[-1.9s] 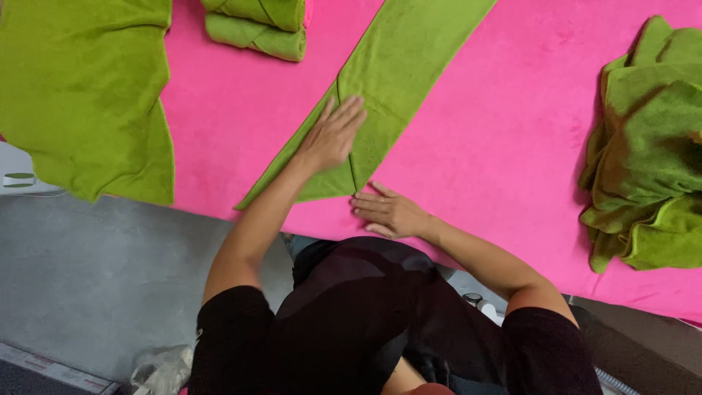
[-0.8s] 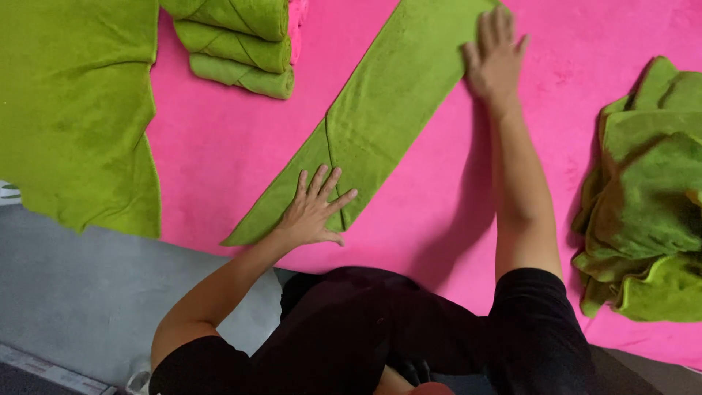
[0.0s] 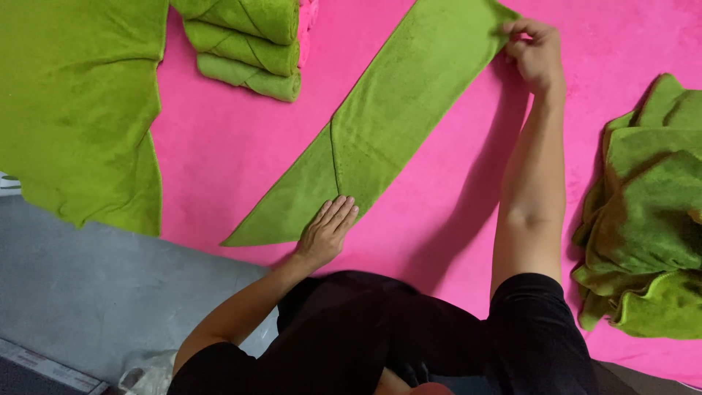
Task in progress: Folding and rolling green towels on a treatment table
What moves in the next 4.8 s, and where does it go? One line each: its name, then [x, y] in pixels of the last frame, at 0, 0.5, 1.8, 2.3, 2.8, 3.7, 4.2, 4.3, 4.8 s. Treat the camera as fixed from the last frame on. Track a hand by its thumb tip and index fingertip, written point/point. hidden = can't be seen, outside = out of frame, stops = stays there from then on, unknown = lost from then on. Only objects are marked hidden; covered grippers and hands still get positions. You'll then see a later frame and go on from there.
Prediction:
green towel: [389, 110] [386, 117] [416, 167] [416, 170] [423, 175] stops
left hand: [337, 225]/[357, 207] [335, 225]/[349, 207] [301, 144]/[286, 152] [273, 167]/[258, 160] [404, 193]/[409, 144] [371, 148]/[347, 115] [354, 153]/[345, 118] [360, 153]/[353, 119] [270, 191]/[239, 168]
right hand: [514, 46]/[501, 26] [518, 41]/[508, 30] [562, 170]/[568, 179] [563, 185]/[578, 191] [435, 166]/[457, 138] [397, 147]/[404, 119] [361, 159]/[380, 124] stops

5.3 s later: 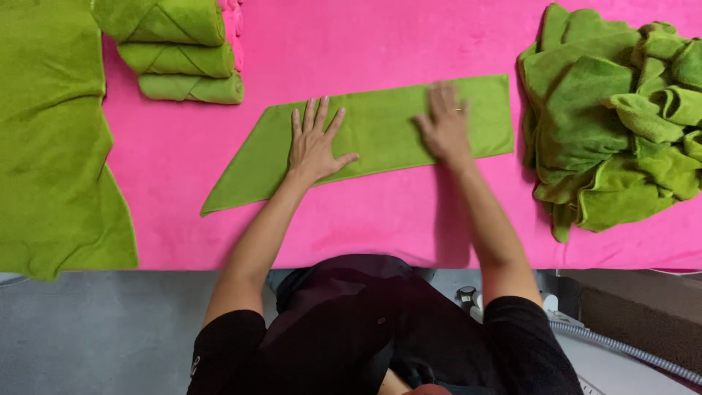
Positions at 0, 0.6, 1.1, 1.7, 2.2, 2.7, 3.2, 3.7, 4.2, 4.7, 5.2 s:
green towel: [375, 132] [365, 131] [353, 131] [331, 133] [329, 134] [329, 134] [329, 134] [329, 134] [331, 133] [333, 130] [338, 128]
left hand: [358, 157]/[343, 110] [429, 154]/[429, 102] [432, 124]/[422, 99] [375, 132]/[363, 100] [374, 141]/[367, 102] [376, 133]/[381, 102] [400, 146]/[387, 90] [307, 147]/[270, 119] [261, 121]/[253, 109] [271, 103]/[271, 101] [278, 80]/[277, 87]
right hand: [411, 115]/[427, 86] [486, 102]/[504, 102] [452, 103]/[459, 74] [430, 105]/[423, 99] [399, 120]/[409, 88] [398, 113]/[404, 87] [404, 102]/[423, 73] [378, 123]/[406, 83] [426, 103]/[434, 102] [419, 115]/[429, 95] [429, 144]/[438, 107]

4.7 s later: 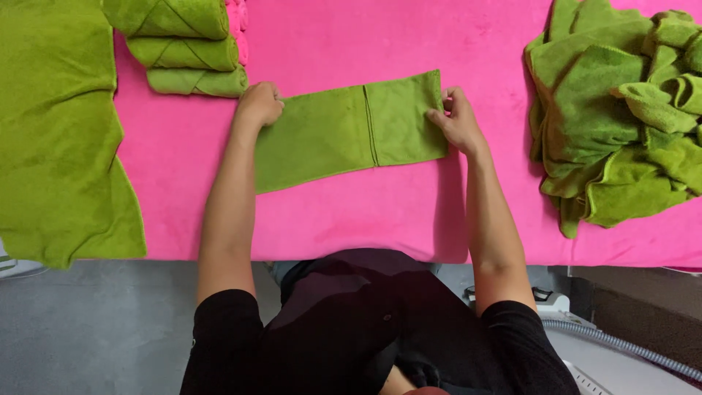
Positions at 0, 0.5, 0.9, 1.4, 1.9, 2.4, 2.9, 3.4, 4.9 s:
green towel: [342, 132] [347, 129] [409, 126] [411, 123] [407, 126] stops
left hand: [281, 105]/[281, 103] [288, 83]/[287, 89] [397, 61]/[410, 66] [311, 49]/[307, 43] [310, 39]/[316, 31] [436, 212]/[435, 171] [449, 239]/[448, 232] [449, 234]/[450, 224] [429, 239]/[429, 230]
right hand: [429, 116]/[440, 96] [440, 146]/[449, 108] [445, 219]/[481, 200] [441, 223]/[480, 206] [479, 219]/[516, 209] [443, 179]/[455, 149] [467, 242]/[465, 220] [457, 223]/[457, 218] [482, 211]/[475, 201]

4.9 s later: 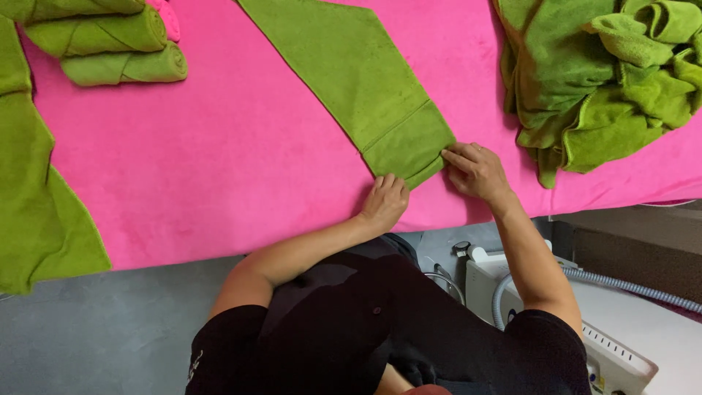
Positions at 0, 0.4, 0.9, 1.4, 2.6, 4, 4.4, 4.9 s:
green towel: [360, 86] [357, 85] [357, 82] [357, 83] [352, 81] [346, 71] [346, 71] [343, 65]
left hand: [402, 199]/[401, 191] [396, 187]/[393, 184] [396, 180]/[394, 179] [391, 180]/[387, 168] [378, 166]/[376, 156] [370, 148]/[361, 135] [363, 149]/[363, 128] [361, 139]/[351, 121]
right hand: [450, 163]/[442, 154] [443, 147]/[438, 144] [439, 153]/[435, 149] [432, 145]/[422, 139] [386, 140]/[399, 135] [377, 126]/[388, 120] [363, 100]/[382, 106] [361, 96]/[378, 100]

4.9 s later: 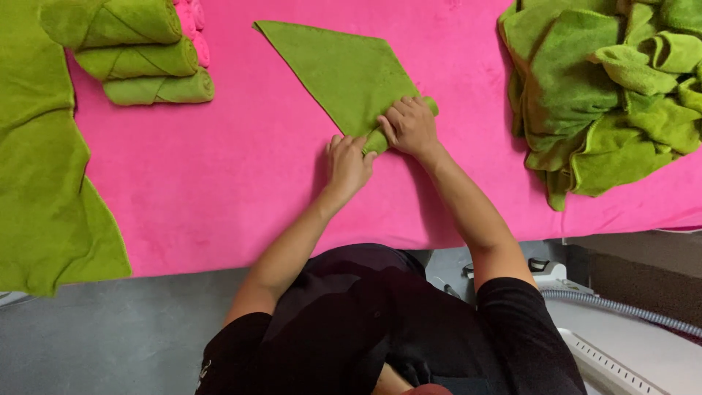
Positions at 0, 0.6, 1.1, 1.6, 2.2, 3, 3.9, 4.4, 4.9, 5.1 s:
green towel: [360, 90] [357, 88] [354, 86] [357, 83] [356, 86] [348, 77] [346, 94] [348, 92] [344, 89] [338, 84]
left hand: [375, 158]/[366, 141] [373, 156]/[364, 137] [389, 107]/[412, 95] [349, 56]/[338, 14] [366, 156]/[359, 128] [352, 130]/[338, 113] [336, 154]/[346, 135] [343, 148]/[332, 123] [335, 133]/[328, 115] [336, 132]/[322, 106]
right hand: [377, 119]/[393, 122] [378, 129]/[387, 115] [380, 123]/[392, 120] [366, 104]/[380, 106] [373, 117]/[384, 113] [361, 103]/[371, 94] [348, 128]/[370, 120] [349, 104]/[367, 108] [345, 107]/[361, 105] [339, 85]/[357, 94]

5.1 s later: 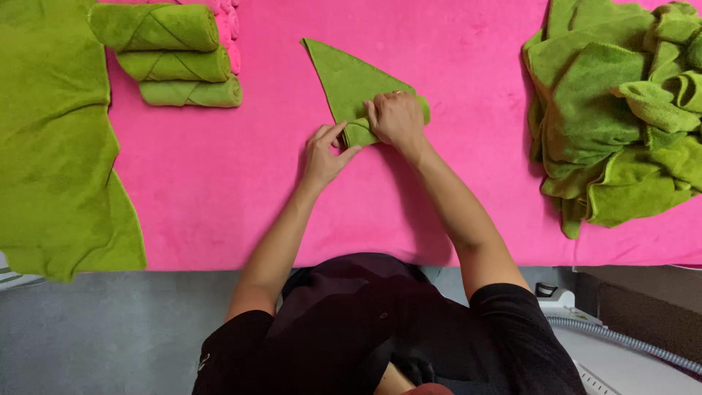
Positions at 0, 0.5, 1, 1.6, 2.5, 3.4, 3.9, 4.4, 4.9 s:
green towel: [364, 103] [363, 102] [363, 101] [360, 101] [361, 112] [368, 121] [365, 115] [368, 103] [336, 133]
left hand: [359, 149]/[347, 122] [356, 144]/[347, 121] [354, 140]/[346, 121] [362, 137]/[360, 106] [350, 133]/[346, 122] [353, 114]/[359, 85] [341, 102]/[350, 75] [331, 89]/[340, 63] [353, 137]/[341, 129]
right hand: [365, 104]/[381, 113] [369, 114]/[382, 113] [362, 148]/[366, 113] [371, 133]/[363, 109] [374, 137]/[368, 125] [353, 135]/[365, 121] [352, 130]/[363, 123] [351, 137]/[360, 85] [337, 158]/[348, 138]

